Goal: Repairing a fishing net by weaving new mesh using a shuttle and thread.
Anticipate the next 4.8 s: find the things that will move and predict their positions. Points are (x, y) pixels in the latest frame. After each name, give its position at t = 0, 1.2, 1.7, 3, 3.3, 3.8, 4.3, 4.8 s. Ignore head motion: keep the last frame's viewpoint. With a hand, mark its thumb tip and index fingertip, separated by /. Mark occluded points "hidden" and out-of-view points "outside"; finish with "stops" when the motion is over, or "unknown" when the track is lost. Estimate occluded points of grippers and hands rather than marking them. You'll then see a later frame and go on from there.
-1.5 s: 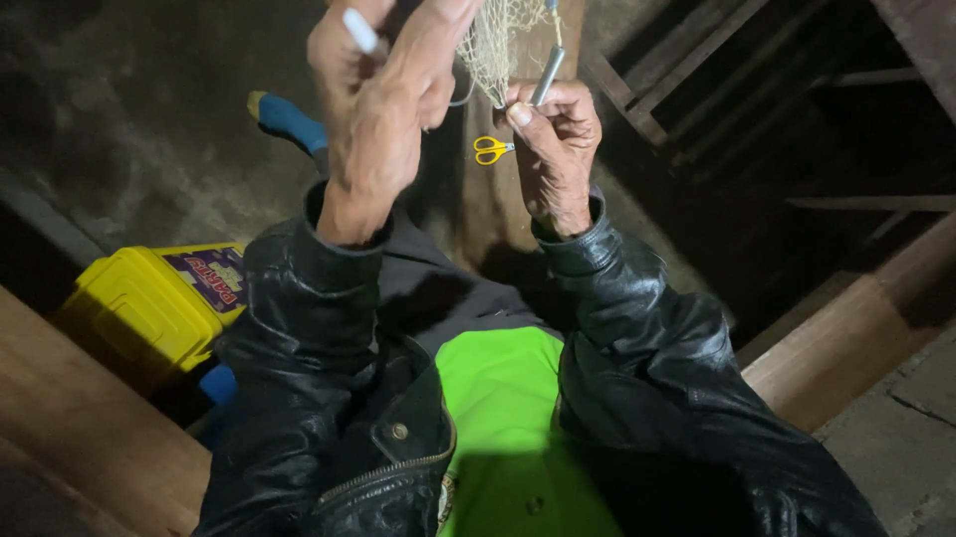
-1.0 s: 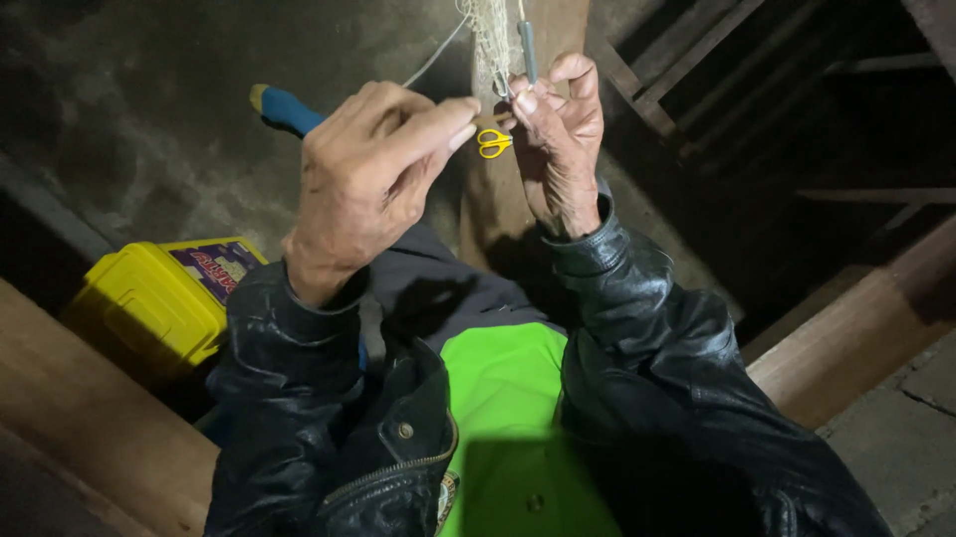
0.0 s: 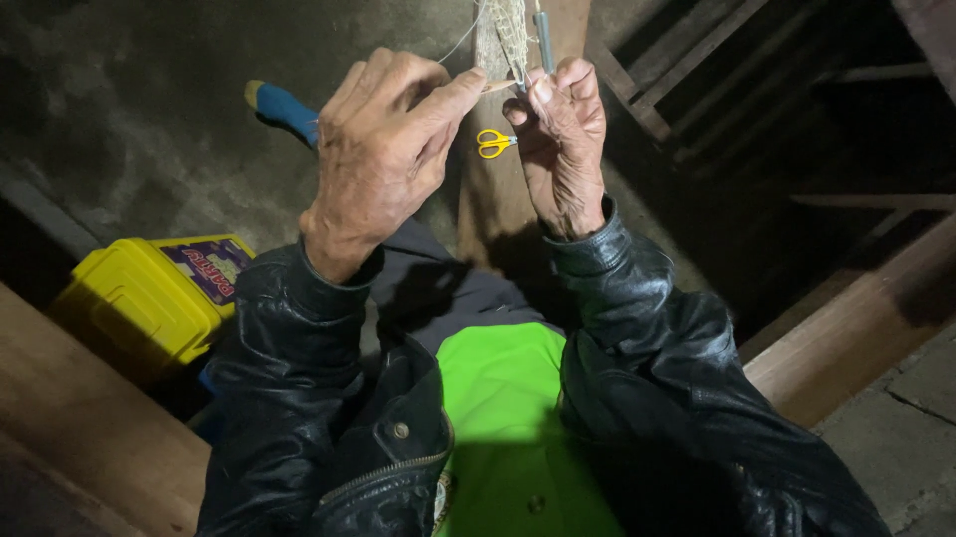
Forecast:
pale fishing net with metal sinker: (508, 36) (522, 5) (515, 23) (515, 31) (515, 33) (522, 36) (515, 38) (518, 46)
slim netting shuttle: (494, 88) (519, 67) (513, 85) (507, 87) (511, 87) (521, 88) (518, 87) (463, 95)
thin white thread: (459, 43) (480, 28) (471, 41) (468, 45) (473, 48) (482, 51) hidden hidden
left hand: (465, 92)/(477, 72) (485, 68)/(507, 60) (484, 90)/(502, 67) (477, 91)/(492, 78) (479, 89)/(496, 75) (487, 92)/(505, 73) (492, 89)/(509, 72) (493, 82)/(509, 68)
right hand: (537, 89)/(559, 89) (552, 77)/(576, 91) (546, 82)/(568, 90) (544, 87)/(564, 93) (547, 89)/(568, 96) (555, 88)/(576, 101) (540, 91)/(548, 88) (541, 94)/(562, 103)

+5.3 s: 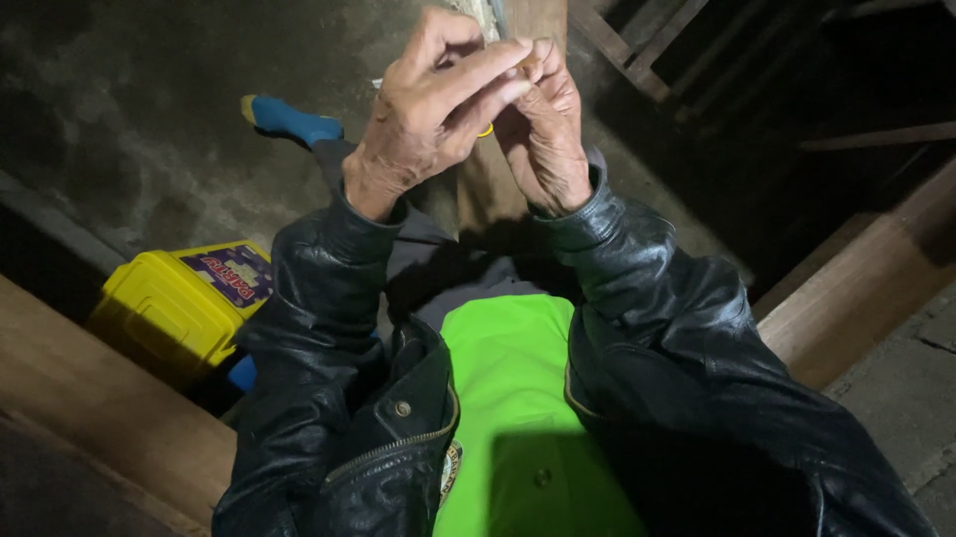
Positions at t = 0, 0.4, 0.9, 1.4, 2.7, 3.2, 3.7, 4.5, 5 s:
pale fishing net with metal sinker: (476, 15) (479, 20) (466, 31) (467, 31) (475, 20) (472, 32) stops
slim netting shuttle: (378, 84) (417, 99) (471, 120) (446, 87) hidden hidden hidden hidden hidden
thin white thread: hidden hidden hidden hidden (480, 56) (487, 86) (487, 76) (485, 79) (492, 85)
left hand: (515, 81)/(518, 39) (515, 70)/(513, 54) (487, 156)/(487, 172) (404, 111)/(406, 144) (458, 61)/(458, 55) (478, 109)/(483, 101) (481, 117)/(487, 104) (485, 122)/(487, 108) (490, 119)/(493, 101)
right hand: (517, 85)/(525, 77) (515, 81)/(537, 89) (485, 72)/(535, 99) (485, 76)/(530, 104) (503, 56)/(543, 89) (495, 66)/(542, 96) (500, 81)/(543, 95) (500, 72)/(542, 77) (494, 69)/(546, 71)

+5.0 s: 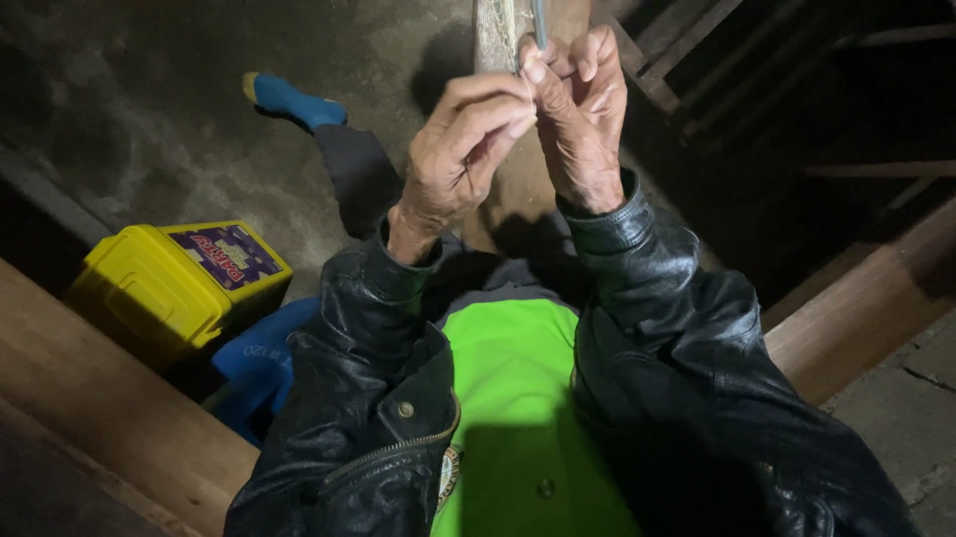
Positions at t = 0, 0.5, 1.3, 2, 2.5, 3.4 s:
pale fishing net with metal sinker: (509, 30) (506, 38) (508, 42) (496, 45) (502, 35) (504, 36)
thin white thread: (526, 85) (513, 93) (535, 115) (525, 116) (526, 109) (520, 97)
left hand: (520, 120)/(526, 101) (495, 135)/(505, 113) (544, 169)/(552, 150) (537, 168)/(547, 151) (528, 162)/(538, 146) (507, 140)/(519, 135)
right hand: (529, 68)/(582, 74) (526, 66)/(577, 82) (527, 67)/(576, 87) (517, 70)/(534, 63) (518, 45)/(520, 58) (524, 36)/(508, 47)

